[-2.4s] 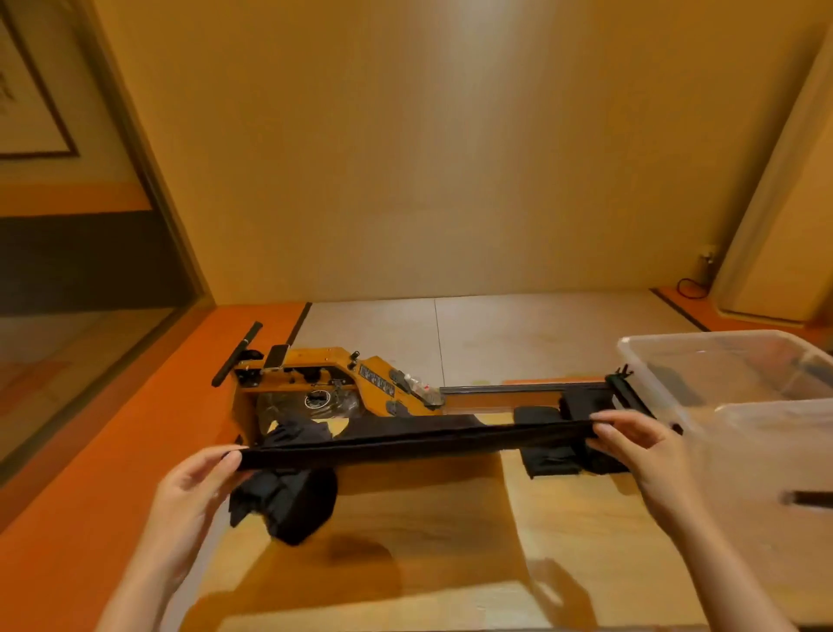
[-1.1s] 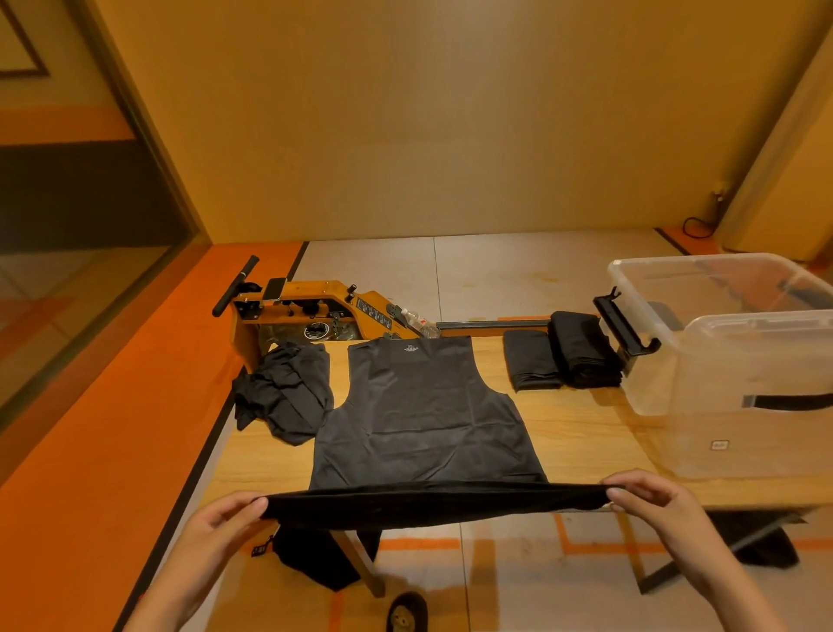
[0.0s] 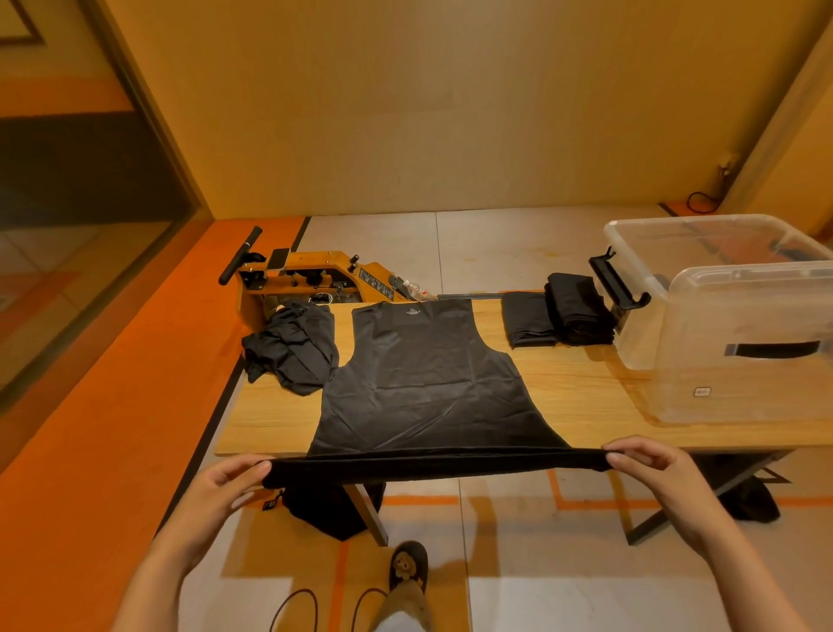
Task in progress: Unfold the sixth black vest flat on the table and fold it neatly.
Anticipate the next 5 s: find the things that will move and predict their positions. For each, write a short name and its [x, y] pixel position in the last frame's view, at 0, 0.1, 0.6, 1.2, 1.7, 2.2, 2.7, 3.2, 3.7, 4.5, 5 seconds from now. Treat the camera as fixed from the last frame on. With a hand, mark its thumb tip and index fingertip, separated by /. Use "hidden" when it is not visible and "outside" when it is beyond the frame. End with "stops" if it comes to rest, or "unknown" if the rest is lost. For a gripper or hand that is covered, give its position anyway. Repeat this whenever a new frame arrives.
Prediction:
black vest: [429, 410] [428, 415] [434, 420] [430, 394] [429, 375] [419, 356] [419, 361] [423, 358] [424, 367] [425, 388] [426, 363]
left hand: [276, 461]/[287, 463] [276, 476]/[285, 472] [278, 469]/[289, 464] [291, 407]/[303, 406] [313, 353]/[321, 354] [326, 303]/[332, 304] [343, 309]/[334, 301] [397, 403]/[388, 370] [373, 416]/[352, 407] [317, 468]/[348, 420] [325, 390]/[339, 394]
right hand: [601, 456]/[599, 451] [600, 464]/[601, 464] [609, 468]/[609, 460] [591, 390]/[574, 388] [541, 334]/[536, 331] [501, 293]/[497, 290] [481, 294]/[486, 287] [419, 388]/[417, 372] [494, 405]/[510, 397] [552, 464]/[525, 434] [538, 390]/[526, 387]

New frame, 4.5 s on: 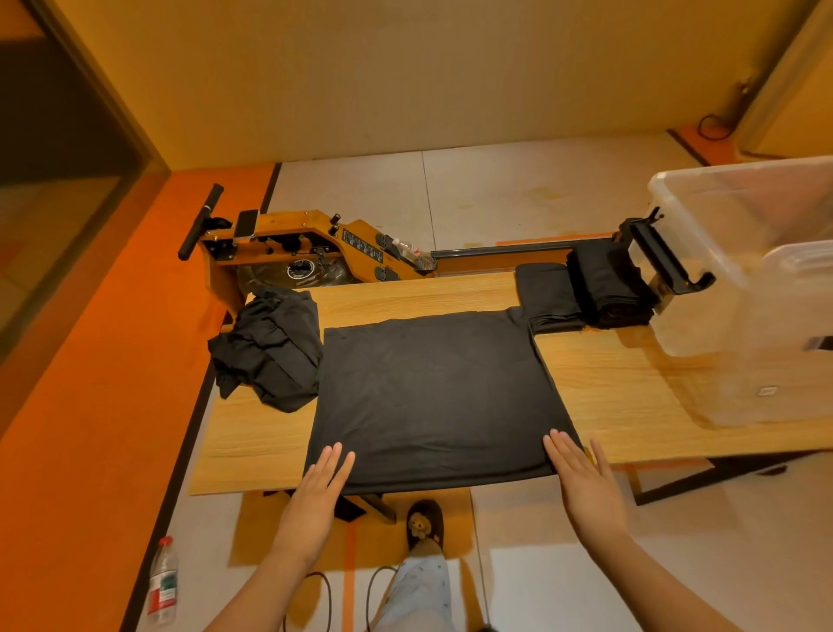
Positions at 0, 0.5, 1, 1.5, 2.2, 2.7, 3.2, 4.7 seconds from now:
black vest: [435, 397] [437, 379] [437, 357] [445, 384] [454, 392] [438, 393] [431, 357] [427, 379]
left hand: [314, 503]/[346, 445] [313, 422]/[332, 424] [210, 284]/[221, 289] [193, 274]/[207, 276] [220, 293]/[235, 298] [327, 303]/[330, 313] [338, 280]/[337, 286] [390, 432]/[372, 418]
right hand: [590, 484]/[554, 445] [577, 407]/[561, 401] [645, 258]/[637, 261] [670, 245]/[661, 248] [663, 261]/[656, 263] [542, 300]/[542, 309] [511, 267]/[512, 271] [470, 409]/[479, 397]

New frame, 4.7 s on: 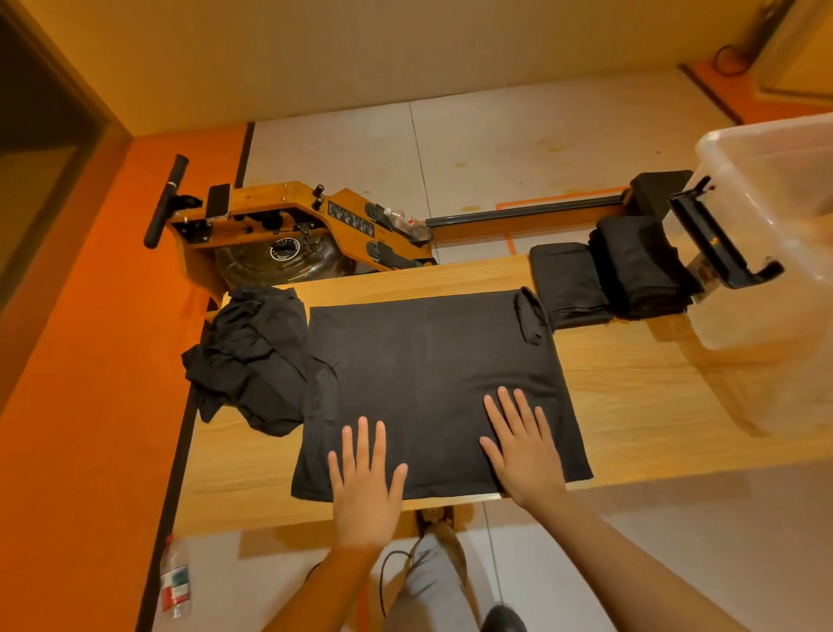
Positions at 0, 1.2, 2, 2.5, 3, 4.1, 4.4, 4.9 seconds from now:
black vest: [436, 391] [424, 395] [420, 399] [463, 385] [489, 386] [499, 383] [490, 381] [484, 381]
left hand: [397, 457]/[376, 436] [312, 341]/[310, 321] [323, 326]/[298, 315] [402, 280]/[403, 285] [478, 296]/[478, 301] [501, 270]/[497, 258] [487, 359]/[477, 322] [484, 359]/[483, 318]
right hand: [487, 426]/[495, 406] [345, 530]/[362, 456] [351, 507]/[344, 458] [463, 462]/[441, 470] [537, 449]/[525, 446] [599, 427]/[612, 419] [496, 393]/[505, 367] [498, 407]/[512, 381]

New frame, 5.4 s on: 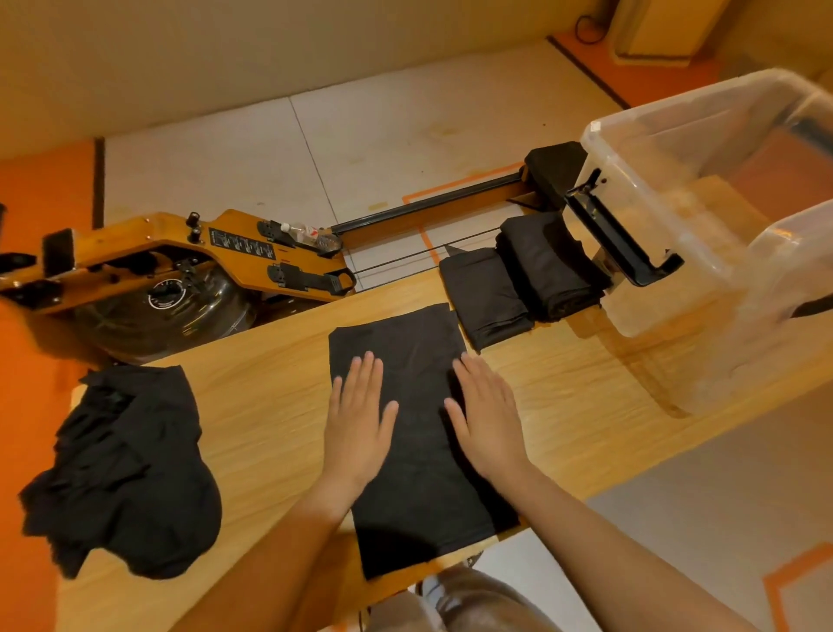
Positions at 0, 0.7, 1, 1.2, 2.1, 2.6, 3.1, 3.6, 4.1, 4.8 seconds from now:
black vest: [416, 437] [415, 434] [414, 430] [414, 430] [410, 425] [410, 428] [415, 430] [403, 423] [403, 431] [397, 475]
left hand: [392, 398]/[376, 359] [347, 331]/[347, 334] [337, 330]/[333, 328] [338, 328]/[329, 330] [415, 375]/[407, 335] [418, 373]/[407, 333] [417, 382]/[399, 335] [400, 478]/[384, 430] [425, 592]/[399, 492] [364, 609]/[388, 566]
right hand: [448, 395]/[456, 360] [427, 313]/[430, 296] [428, 299]/[430, 299] [429, 301]/[429, 297] [435, 336]/[446, 311] [474, 452]/[490, 439] [505, 466]/[535, 464] [438, 463]/[444, 428] [438, 559]/[454, 480] [479, 582]/[448, 548]

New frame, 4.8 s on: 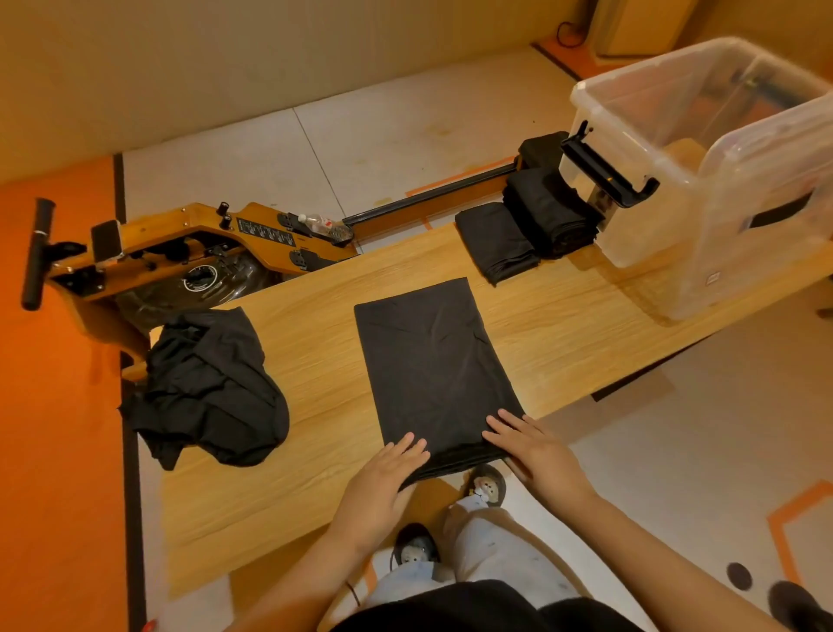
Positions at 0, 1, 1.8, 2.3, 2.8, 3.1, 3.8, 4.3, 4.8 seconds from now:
black vest: [435, 375] [422, 338] [423, 337] [412, 333] [418, 347] [423, 361] [433, 413] [425, 377] [424, 370]
left hand: [417, 474]/[435, 439] [363, 307]/[361, 329] [408, 338]/[390, 309] [414, 349]/[390, 327] [416, 380]/[397, 346] [444, 425]/[419, 382] [408, 494]/[437, 451] [392, 356]/[393, 370] [384, 345]/[374, 364]
right hand: [508, 462]/[481, 434] [451, 290]/[450, 287] [434, 324]/[437, 298] [415, 333]/[404, 307] [428, 360]/[425, 328] [438, 422]/[432, 374] [473, 468]/[450, 439] [446, 349]/[443, 335] [455, 338]/[455, 336]

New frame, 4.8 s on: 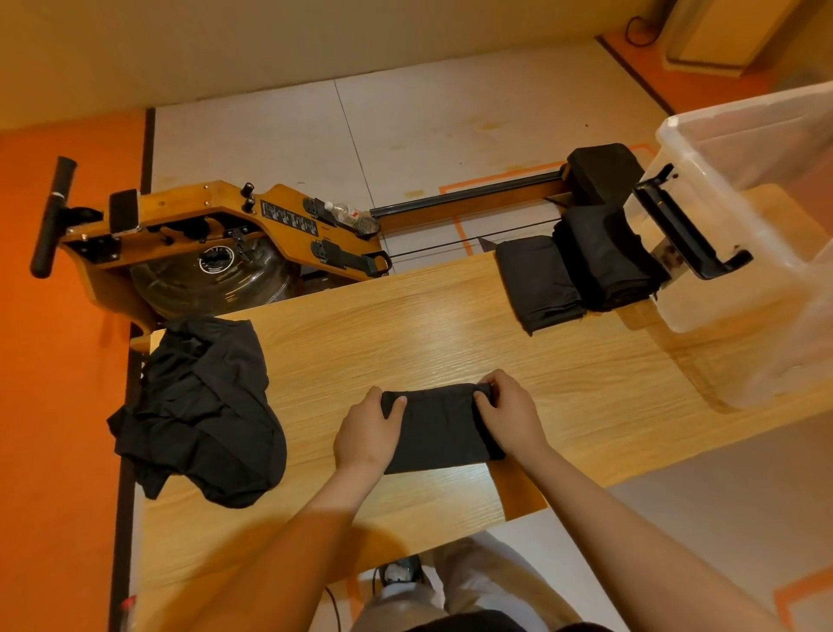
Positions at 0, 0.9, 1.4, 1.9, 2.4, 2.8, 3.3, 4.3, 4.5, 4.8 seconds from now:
black vest: [440, 426] [439, 428] [450, 466] [477, 376] [465, 407] [470, 417] [488, 444] [535, 276] stops
left hand: [399, 392]/[386, 411] [421, 416]/[413, 378] [423, 447]/[421, 436] [433, 368]/[449, 364] [430, 434]/[421, 435] [469, 423]/[462, 430] [477, 428]/[467, 433] [510, 280]/[500, 266] [522, 255]/[499, 257] [507, 247]/[485, 247]
right hand: [479, 393]/[480, 390] [455, 411]/[459, 380] [470, 441]/[473, 426] [510, 409]/[506, 387] [493, 379]/[498, 358] [500, 404]/[510, 414] [522, 431]/[508, 446] [565, 297]/[557, 302] [556, 300]/[559, 307] [555, 296]/[569, 294]

